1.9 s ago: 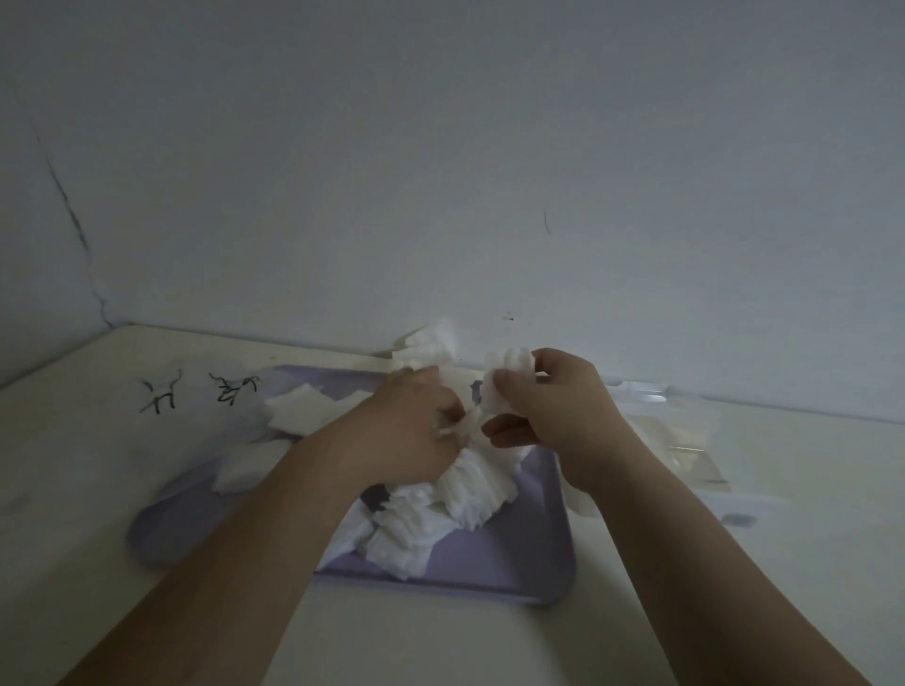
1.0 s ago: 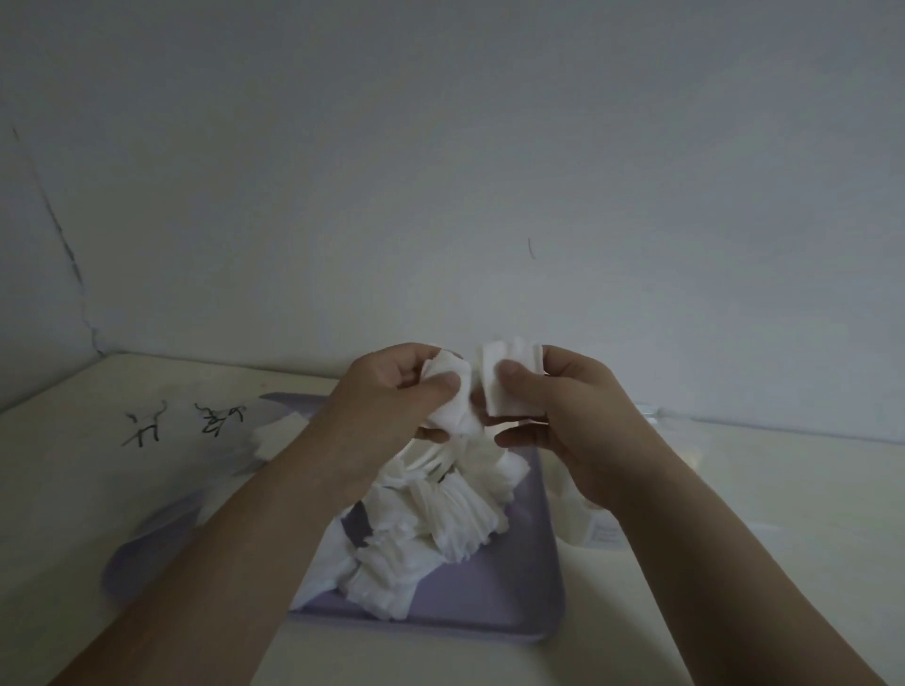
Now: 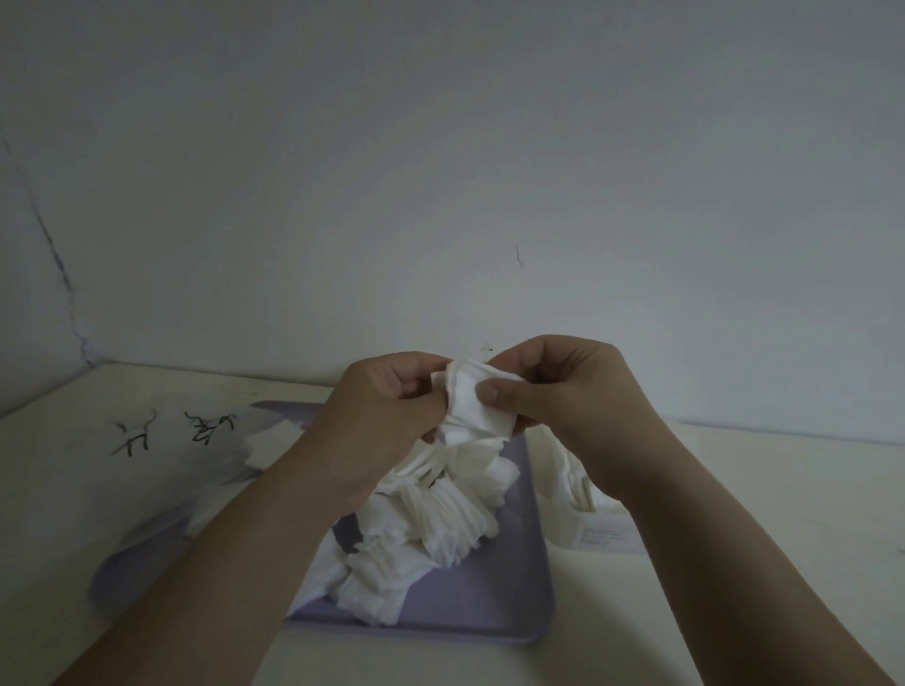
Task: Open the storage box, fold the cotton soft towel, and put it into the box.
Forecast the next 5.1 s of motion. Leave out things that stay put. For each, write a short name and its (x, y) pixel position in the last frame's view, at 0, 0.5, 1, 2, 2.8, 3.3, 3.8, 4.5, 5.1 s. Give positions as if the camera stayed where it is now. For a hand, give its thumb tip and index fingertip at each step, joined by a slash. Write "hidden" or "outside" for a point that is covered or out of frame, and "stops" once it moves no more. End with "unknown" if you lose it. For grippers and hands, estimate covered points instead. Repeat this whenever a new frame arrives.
stack of white cotton pads: (475, 400) (482, 400) (480, 397) (494, 398) (490, 399) (536, 370) (660, 493) (617, 482) (621, 482)
left hand: (450, 397)/(471, 380) (448, 374)/(480, 372) (450, 379)/(468, 375) (469, 437)/(475, 350) (455, 390)/(473, 388) (497, 376)/(512, 363) (605, 482)/(591, 441) (598, 489)/(590, 444) (588, 472)/(575, 482)
right hand: (489, 397)/(495, 381) (492, 391)/(492, 366) (496, 386)/(486, 373) (508, 384)/(488, 371) (499, 391)/(488, 381) (542, 365)/(541, 394) (658, 468)/(670, 465) (602, 431)/(616, 473) (602, 430)/(633, 467)

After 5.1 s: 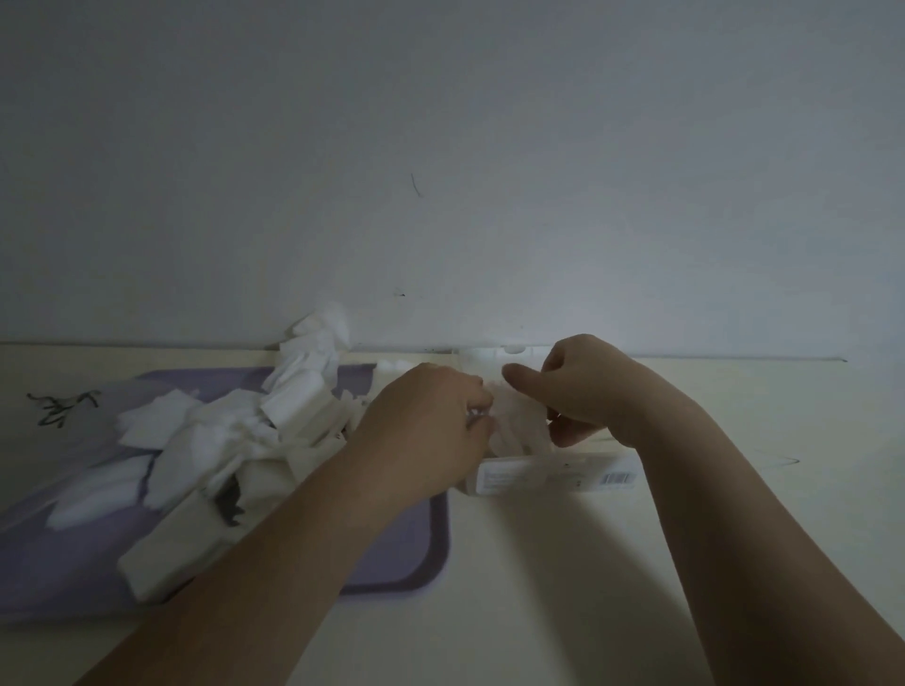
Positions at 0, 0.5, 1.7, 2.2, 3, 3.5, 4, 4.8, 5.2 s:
stack of white cotton pads: (318, 334) (318, 334) (308, 312) (361, 309) (394, 307) (394, 321) (406, 311) (394, 323) (390, 325)
left hand: (490, 415)/(480, 427) (414, 404)/(413, 392) (294, 348)/(307, 320) (317, 319)/(340, 299) (385, 319)/(384, 296) (388, 326)/(385, 310) (390, 324)/(374, 318) (368, 298)/(364, 279) (371, 304)/(388, 316)
right hand: (507, 371)/(542, 405) (502, 333)/(531, 364) (285, 303)/(300, 308) (385, 283)/(408, 302) (409, 324)/(397, 305) (426, 329)/(392, 324) (447, 301)/(421, 312) (411, 323)/(403, 325) (411, 335)/(403, 329)

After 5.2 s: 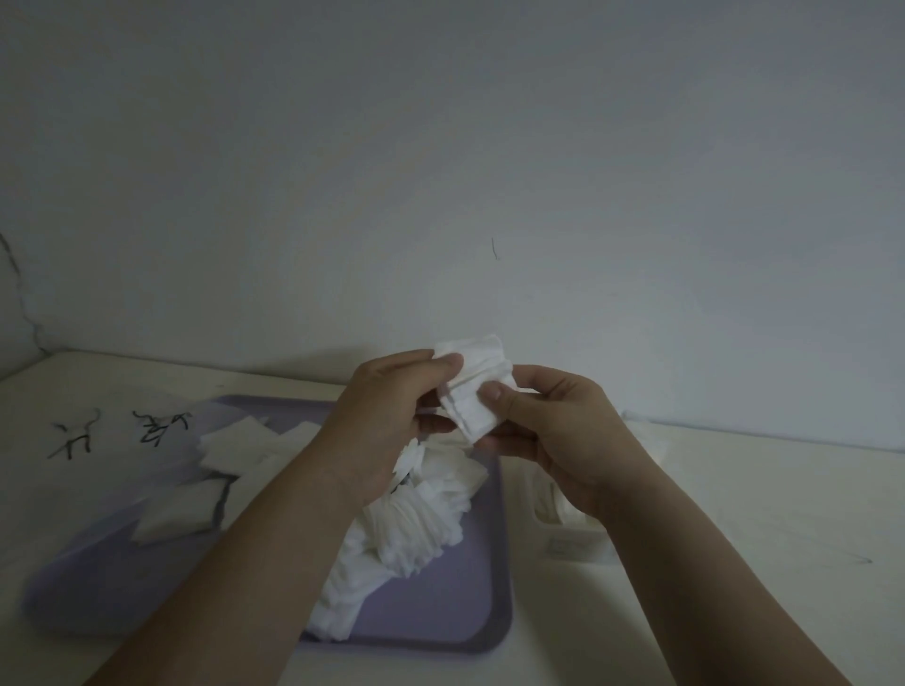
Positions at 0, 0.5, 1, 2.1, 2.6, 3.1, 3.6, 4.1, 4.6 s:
stack of white cotton pads: (475, 385) (487, 382) (483, 383) (627, 502) (595, 498) (613, 499) hidden hidden hidden
stack of white cotton pads: hidden hidden hidden hidden hidden (458, 477) (435, 444) stops
left hand: (455, 360)/(469, 373) (474, 378)/(475, 381) (478, 374)/(463, 377) (568, 495)/(559, 464) (561, 486)/(554, 470) (450, 420)/(456, 426) (423, 447)/(430, 413) (425, 439)/(410, 430) (406, 536)/(417, 503)
right hand: (490, 394)/(479, 386) (511, 374)/(485, 377) (498, 367)/(481, 383) (617, 477)/(630, 491) (572, 456)/(600, 477) (596, 395)/(613, 421) (455, 418)/(448, 429) (407, 442)/(423, 422) (437, 426)/(437, 431)

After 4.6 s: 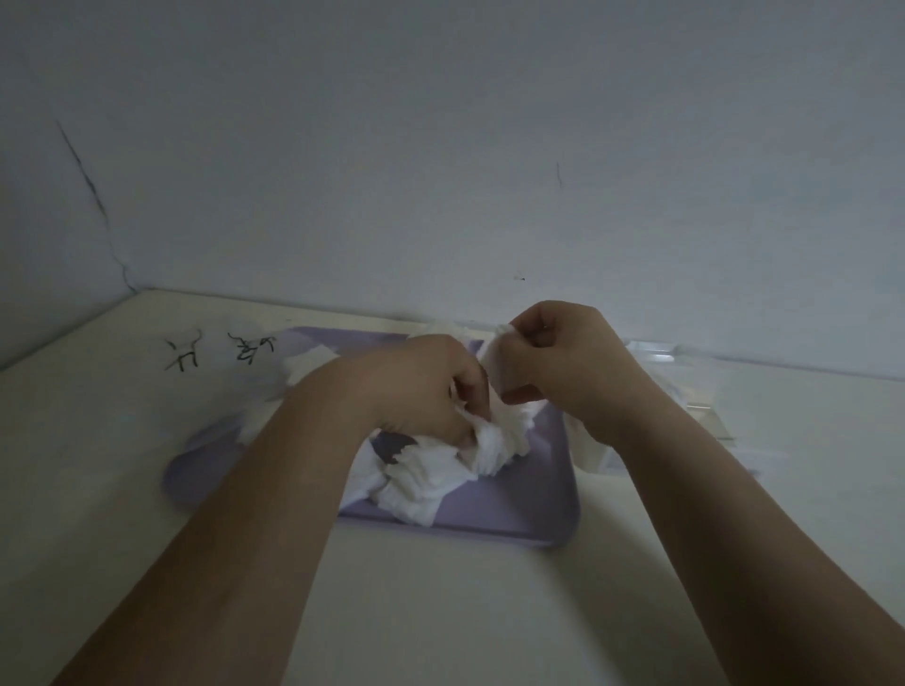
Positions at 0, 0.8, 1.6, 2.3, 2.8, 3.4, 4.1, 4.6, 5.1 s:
stack of white cotton pads: (501, 365) (508, 321) (513, 329) (548, 298) (756, 384) (687, 413) stops
left hand: (481, 443)/(489, 416) (493, 305)/(497, 291) (534, 356)/(536, 313) (537, 304)/(537, 278) (663, 390)/(638, 347) (658, 421)/(642, 366) (648, 401)/(631, 356) (634, 389)/(616, 348) (443, 392)/(444, 365)
right hand: (508, 346)/(507, 351) (524, 304)/(516, 315) (525, 297)/(507, 322) (572, 296)/(562, 314) (747, 362)/(770, 382) (692, 380)/(710, 414) (748, 391)/(692, 372) (669, 333)/(656, 322) (471, 416)/(483, 367)

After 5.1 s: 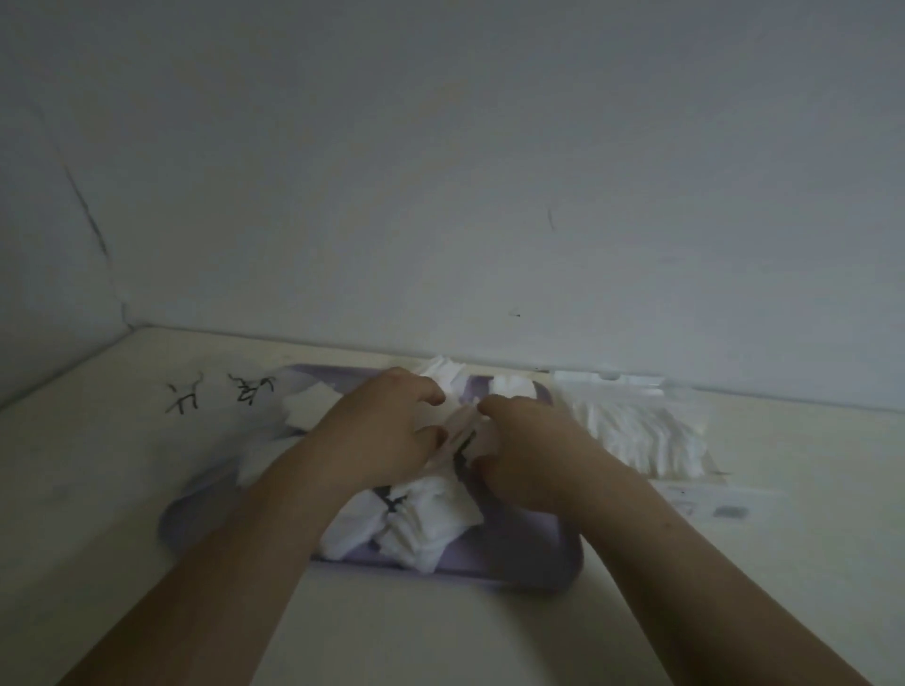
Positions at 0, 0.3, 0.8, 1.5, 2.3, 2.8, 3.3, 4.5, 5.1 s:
stack of white cotton pads: (444, 407) (443, 407) (423, 343) (489, 359) (483, 365) (502, 357) (504, 371) (741, 391) (707, 447)
left hand: (443, 431)/(443, 402) (444, 427)/(428, 448) (427, 371)/(419, 358) (482, 393)/(483, 348) (481, 380)/(488, 373) (497, 371)/(483, 367) (475, 361)/(500, 369) (643, 432)/(646, 418) (660, 460)/(652, 464)
right hand: (471, 455)/(482, 404) (475, 449)/(486, 435) (510, 446)/(495, 441) (511, 363)/(512, 364) (518, 361)/(491, 360) (506, 360)/(489, 364) (509, 359)/(494, 346) (743, 376)/(771, 406) (706, 420)/(716, 440)

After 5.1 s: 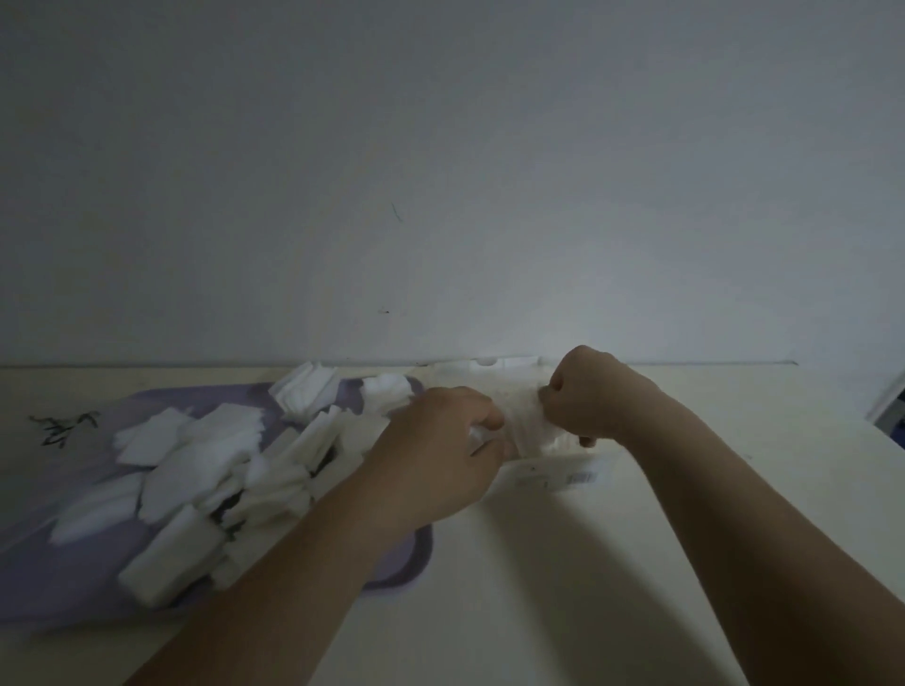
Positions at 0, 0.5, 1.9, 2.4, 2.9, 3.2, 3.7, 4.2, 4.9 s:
stack of white cotton pads: (304, 390) (304, 390) (328, 375) (318, 373) (314, 367) (336, 375) (331, 374) (319, 393) (329, 387)
left hand: (500, 442)/(495, 447) (329, 487)/(351, 468) (288, 375)/(304, 357) (276, 365)/(299, 355) (277, 368)/(292, 353) (304, 383)/(320, 364) (292, 382)/(305, 380) (259, 358)/(254, 342) (289, 386)/(283, 361)
right hand: (553, 395)/(563, 414) (370, 389)/(371, 394) (317, 384)/(344, 381) (324, 399)/(333, 372) (333, 375)/(300, 361) (337, 358)/(312, 356) (343, 360)/(321, 361) (329, 397)/(336, 372) (312, 387)/(314, 365)

